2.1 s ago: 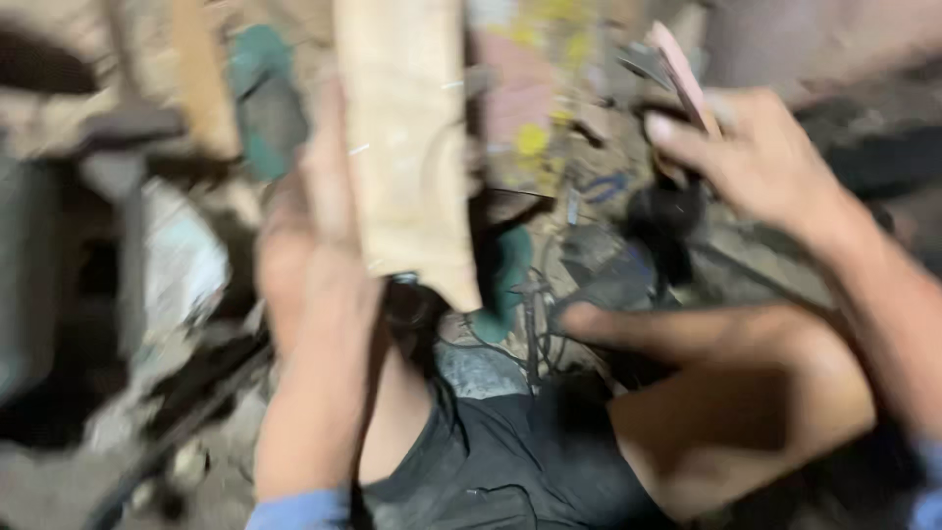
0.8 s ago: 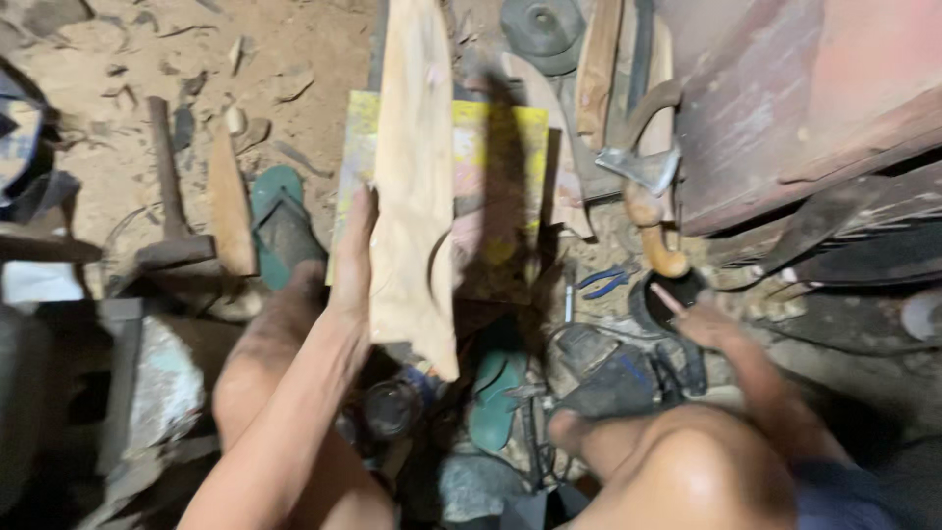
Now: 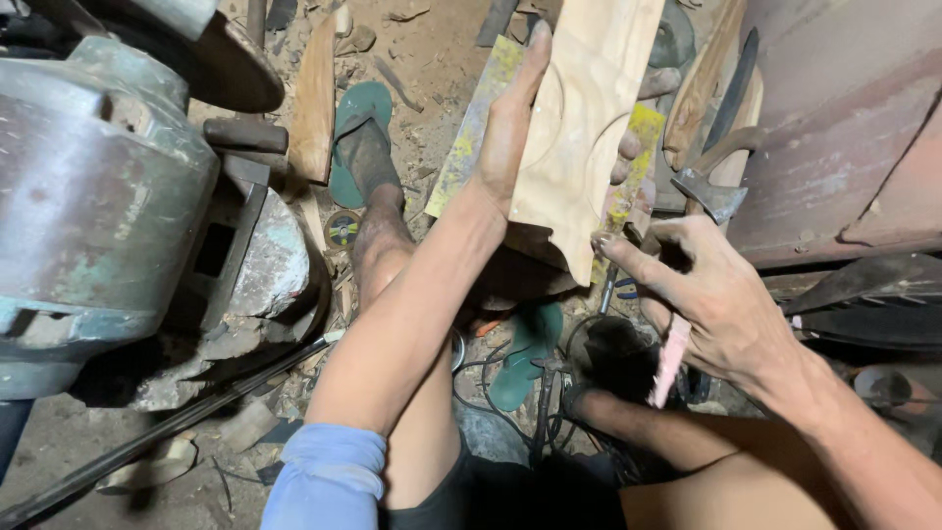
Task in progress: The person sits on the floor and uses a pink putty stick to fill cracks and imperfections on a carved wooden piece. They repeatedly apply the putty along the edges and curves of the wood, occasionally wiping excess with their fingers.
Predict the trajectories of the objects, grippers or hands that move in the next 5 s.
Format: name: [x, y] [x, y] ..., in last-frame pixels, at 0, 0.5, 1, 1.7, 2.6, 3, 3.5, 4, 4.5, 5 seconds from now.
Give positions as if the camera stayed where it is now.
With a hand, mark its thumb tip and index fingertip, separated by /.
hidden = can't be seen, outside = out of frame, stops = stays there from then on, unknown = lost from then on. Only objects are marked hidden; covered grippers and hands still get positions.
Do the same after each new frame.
carved wooden sheath: [589, 88] [571, 109] [556, 110] [571, 136] [585, 147] stops
pink putty stick: [673, 353] [681, 384] [715, 288] [666, 236] [635, 228] [623, 265] [632, 235] [701, 241] [655, 251] [672, 244]
left hand: [538, 35]/[657, 81] [520, 44]/[629, 59] [491, 57]/[609, 77] [518, 88]/[610, 95] [536, 109]/[613, 108] [533, 112]/[591, 100] [525, 115]/[579, 96] [537, 110]/[606, 104] stops
right hand: [655, 292]/[613, 241] [638, 313]/[609, 253] [651, 283]/[653, 247] [686, 258]/[695, 227] [699, 270]/[676, 236] [694, 304]/[672, 256] [695, 290]/[674, 245] [708, 272]/[724, 237] [684, 283]/[691, 256] [689, 278]/[689, 259]

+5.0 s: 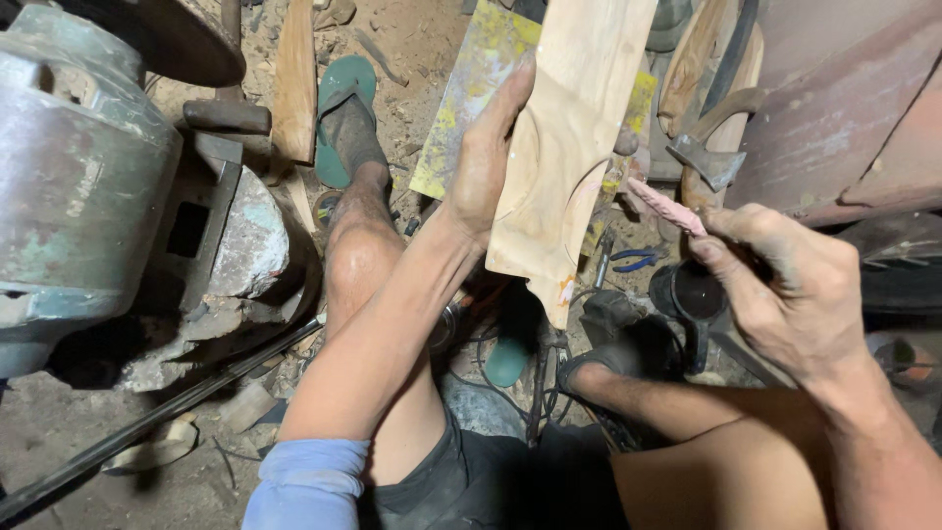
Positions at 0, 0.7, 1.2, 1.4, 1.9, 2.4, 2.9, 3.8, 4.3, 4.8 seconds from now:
carved wooden sheath: [574, 110] [579, 93] [596, 68] [598, 69] [551, 85] [550, 80] [550, 99] [591, 74] [546, 105] [508, 116]
pink putty stick: [670, 211] [689, 191] [697, 188] [702, 181] [666, 199] [659, 205] [715, 130] [706, 133] [749, 157] [623, 199]
left hand: [523, 71]/[596, 63] [513, 68]/[587, 58] [517, 78]/[600, 78] [519, 80]/[612, 85] [496, 49]/[596, 82] [566, 93]/[523, 42] [547, 79]/[537, 56] [595, 124]/[579, 71] [572, 116]/[569, 82] [520, 65]/[530, 65]
right hand: [687, 246]/[687, 226] [717, 226]/[725, 202] [724, 219]/[730, 199] [724, 221]/[732, 198] [695, 230]/[698, 209] [687, 234]/[688, 212] [717, 179]/[680, 187] [700, 180]/[683, 195] [759, 181]/[764, 154] [641, 215]/[642, 203]

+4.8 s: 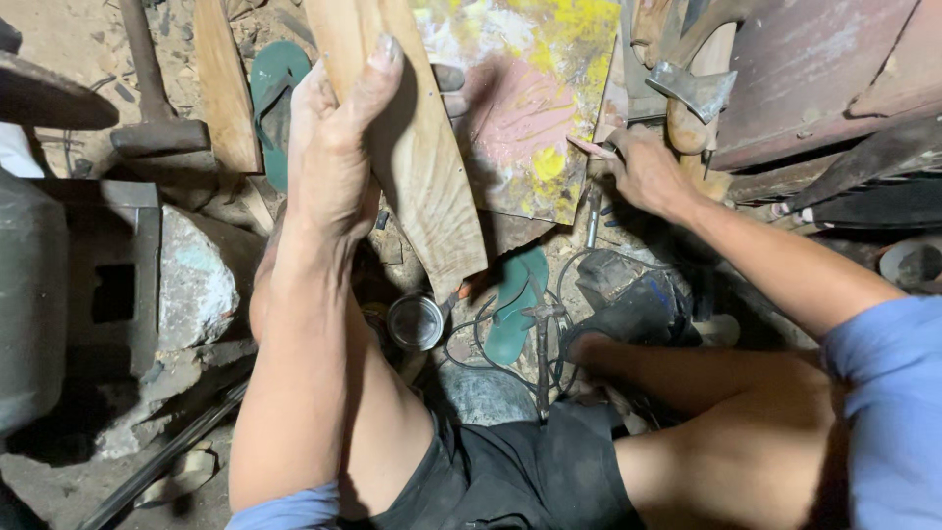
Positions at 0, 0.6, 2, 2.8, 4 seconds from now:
carved wooden sheath: [400, 110] [422, 101] [557, 183] [565, 193] [568, 202]
pink putty stick: [593, 149] [563, 167] [723, 21] [704, 27] [709, 37]
left hand: [389, 48]/[415, 38] [402, 30]/[439, 35] [580, 152]/[599, 146] [596, 157]/[612, 146] [600, 171]/[617, 147]
right hand: [615, 162]/[615, 148] [578, 179]/[577, 164] [728, 99]/[742, 61] [717, 92]/[747, 61] [736, 92]/[753, 71]

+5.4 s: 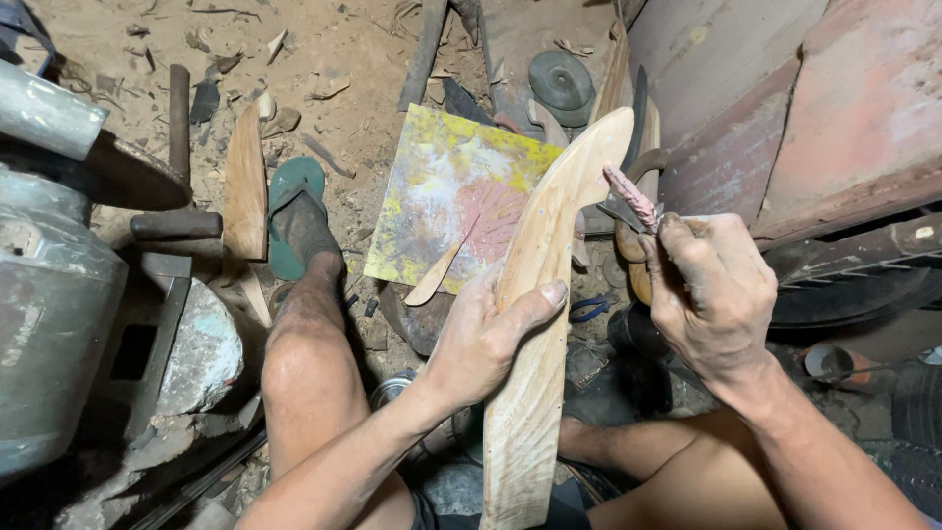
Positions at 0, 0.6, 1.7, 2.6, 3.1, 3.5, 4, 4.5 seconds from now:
carved wooden sheath: [533, 317] [529, 316] [529, 318] [445, 285] [411, 270] [433, 264] [495, 285] [507, 298]
pink putty stick: [633, 200] [633, 207] [626, 206] [563, 246] [543, 264] [535, 248] [587, 187] [580, 188]
left hand: [556, 296]/[569, 281] [551, 292]/[563, 281] [548, 294]/[559, 277] [460, 233]/[475, 228] [406, 210]/[408, 183] [431, 212]/[432, 189] [509, 235]/[512, 197] [519, 255]/[520, 224]
right hand: [648, 239]/[666, 225] [660, 248]/[652, 230] [642, 242]/[659, 226] [583, 253]/[581, 239] [561, 280]/[562, 272] [559, 257]/[556, 241] [609, 235]/[610, 209] [603, 232]/[614, 207]

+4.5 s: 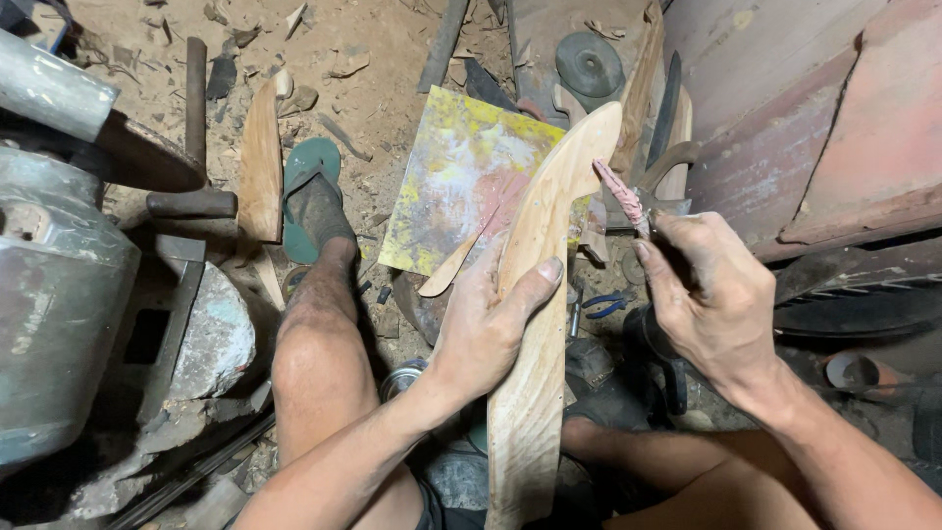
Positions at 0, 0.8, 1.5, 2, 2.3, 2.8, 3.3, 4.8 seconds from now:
carved wooden sheath: [533, 312] [531, 314] [538, 319] [538, 320] [542, 323] [543, 326] [537, 327] [530, 285]
pink putty stick: [623, 196] [639, 205] [653, 208] [646, 209] [653, 206] [678, 200] [620, 266] [568, 252]
left hand: [551, 269]/[552, 231] [548, 270]/[554, 224] [555, 277]/[561, 233] [560, 283]/[566, 243] [564, 288]/[571, 247] [567, 289]/[573, 251] [558, 281]/[565, 238] [479, 237]/[530, 209]
right hand: [643, 246]/[659, 220] [665, 253]/[679, 225] [679, 260]/[690, 230] [685, 261]/[675, 235] [692, 249]/[681, 232] [706, 244]/[713, 216] [679, 291]/[675, 264] [604, 289]/[612, 258]

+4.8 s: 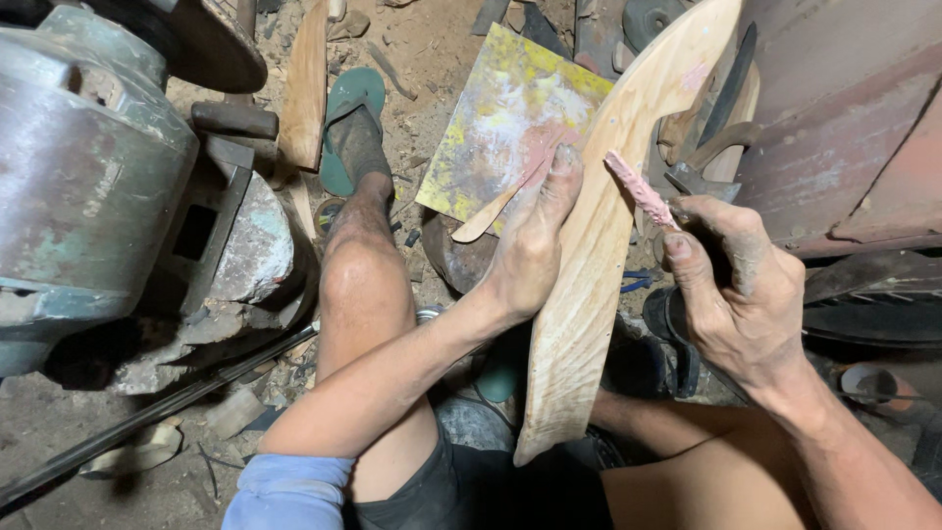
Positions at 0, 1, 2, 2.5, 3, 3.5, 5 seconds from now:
carved wooden sheath: [595, 224] [584, 258] [535, 220] [532, 208] [563, 208] [570, 194] [592, 158]
pink putty stick: [643, 193] [625, 215] [637, 201] [634, 191] hidden hidden hidden
left hand: [556, 162]/[606, 148] [559, 162]/[612, 155] [428, 83]/[522, 78] [422, 81]/[494, 74] [488, 84]/[511, 65] [495, 84]/[511, 53] [533, 96]/[561, 47]
right hand: [675, 236]/[690, 205] [690, 256]/[679, 236] [629, 236]/[605, 241] [625, 228]/[592, 221] [596, 237]/[577, 241] [596, 253]/[579, 253] [597, 263]/[578, 266]

